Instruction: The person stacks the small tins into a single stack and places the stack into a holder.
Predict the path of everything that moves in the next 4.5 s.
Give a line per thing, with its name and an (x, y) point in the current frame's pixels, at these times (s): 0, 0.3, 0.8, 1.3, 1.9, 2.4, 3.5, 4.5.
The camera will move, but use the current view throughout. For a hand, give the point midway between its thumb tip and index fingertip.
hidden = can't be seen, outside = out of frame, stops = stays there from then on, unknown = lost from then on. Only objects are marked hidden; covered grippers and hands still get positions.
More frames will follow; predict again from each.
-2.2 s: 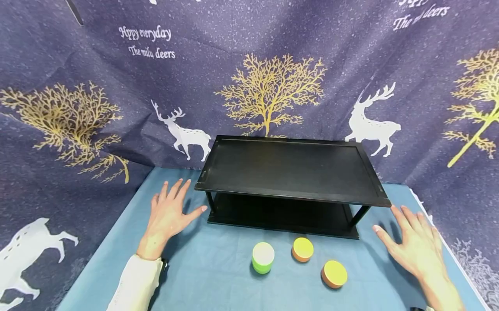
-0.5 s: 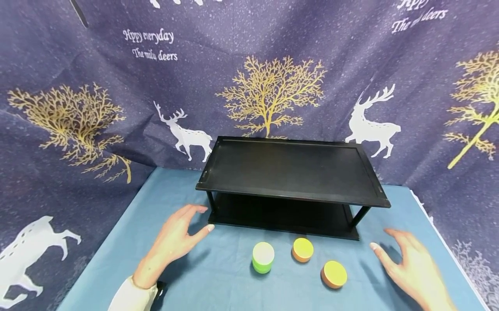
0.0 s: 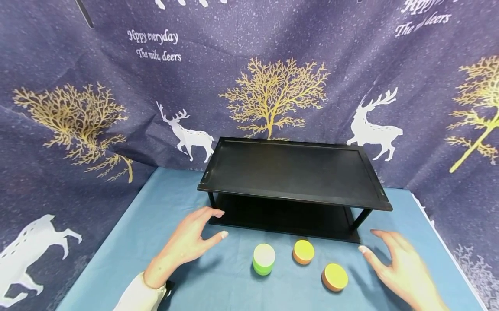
orange tin with yellow top: (334, 277) (334, 277) (334, 277) (334, 277) (334, 277) (334, 277) (334, 276) (327, 265)
left hand: (224, 225) (232, 229) (249, 243) (262, 256) (266, 262) stops
right hand: (367, 240) (358, 242) (344, 249) (332, 262) (327, 276) (328, 280) (329, 280) (322, 271)

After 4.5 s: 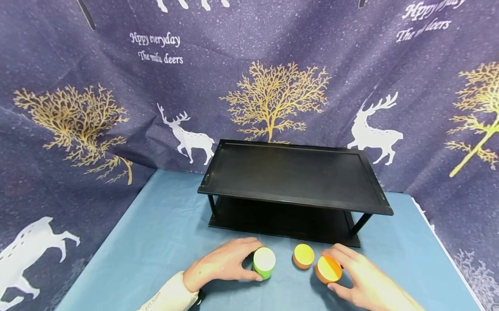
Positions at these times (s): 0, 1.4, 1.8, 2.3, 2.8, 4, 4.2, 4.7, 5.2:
orange tin with yellow top: (328, 270) (313, 266) (308, 265) (303, 262) (298, 260) (283, 256) (282, 256) (277, 255) (272, 254)
right hand: (322, 275) (308, 271) (303, 267) (298, 266) (292, 264) (278, 259) (276, 259) (272, 258) (268, 258)

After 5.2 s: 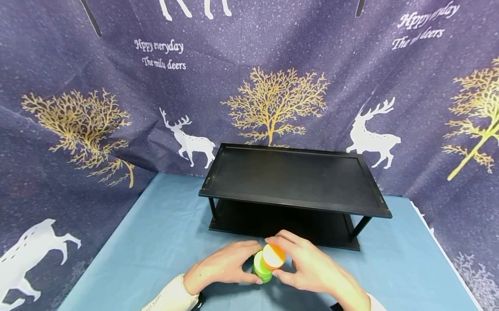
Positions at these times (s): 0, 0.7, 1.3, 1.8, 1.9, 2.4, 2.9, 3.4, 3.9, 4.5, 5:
right hand: (269, 260) (264, 261) (263, 260) (266, 260) (268, 261) (276, 264) (292, 261) (298, 259) stops

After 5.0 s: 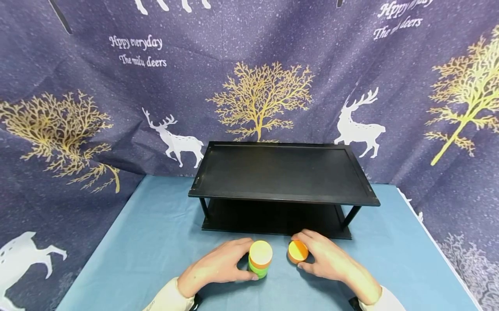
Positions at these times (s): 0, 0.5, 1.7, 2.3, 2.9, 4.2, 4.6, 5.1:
orange tin with yellow top: (297, 251) (298, 250) (298, 244) (295, 243) (291, 240) (282, 238) (279, 238) (275, 240)
right hand: (294, 255) (294, 253) (294, 247) (292, 246) (285, 243) (278, 241) (275, 241) (270, 242)

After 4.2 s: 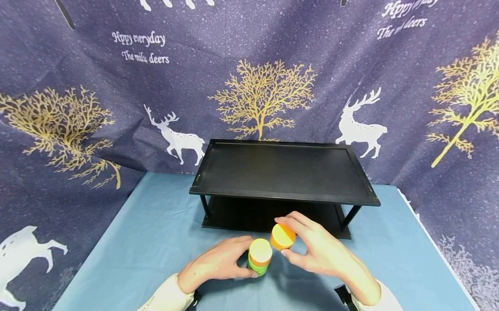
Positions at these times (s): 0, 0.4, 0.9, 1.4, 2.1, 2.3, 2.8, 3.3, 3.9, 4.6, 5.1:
orange tin with yellow top: (282, 237) (279, 237) (275, 238) (269, 241) (263, 244) stops
right hand: (278, 239) (275, 240) (271, 241) (265, 243) (259, 246) (258, 247) (258, 246) (257, 247) (260, 246) (265, 256) (264, 264)

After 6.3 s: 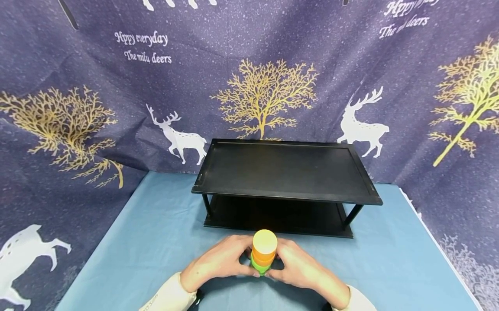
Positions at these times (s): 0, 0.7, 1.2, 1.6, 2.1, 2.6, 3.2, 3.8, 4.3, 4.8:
green round tin: (262, 269) (262, 268) (263, 268) (265, 267) (269, 261) (273, 254) (276, 242) (278, 228) (280, 216) (282, 202)
orange tin with yellow top: (264, 261) (264, 261) (265, 260) (267, 259) (272, 253) (276, 245) (279, 232) (281, 217) (284, 205) (286, 190)
orange tin with yellow top: (264, 244) (265, 245) (266, 242) (269, 240) (274, 233) (280, 225) (283, 211) (285, 195) (287, 181) (289, 166)
left hand: (262, 264) (262, 266) (264, 265) (266, 265) (269, 261) (273, 254) (275, 244) (277, 229) (278, 217) (280, 202)
right hand: (262, 267) (261, 268) (263, 267) (265, 265) (270, 262) (274, 254) (278, 243) (280, 228) (284, 217) (285, 202)

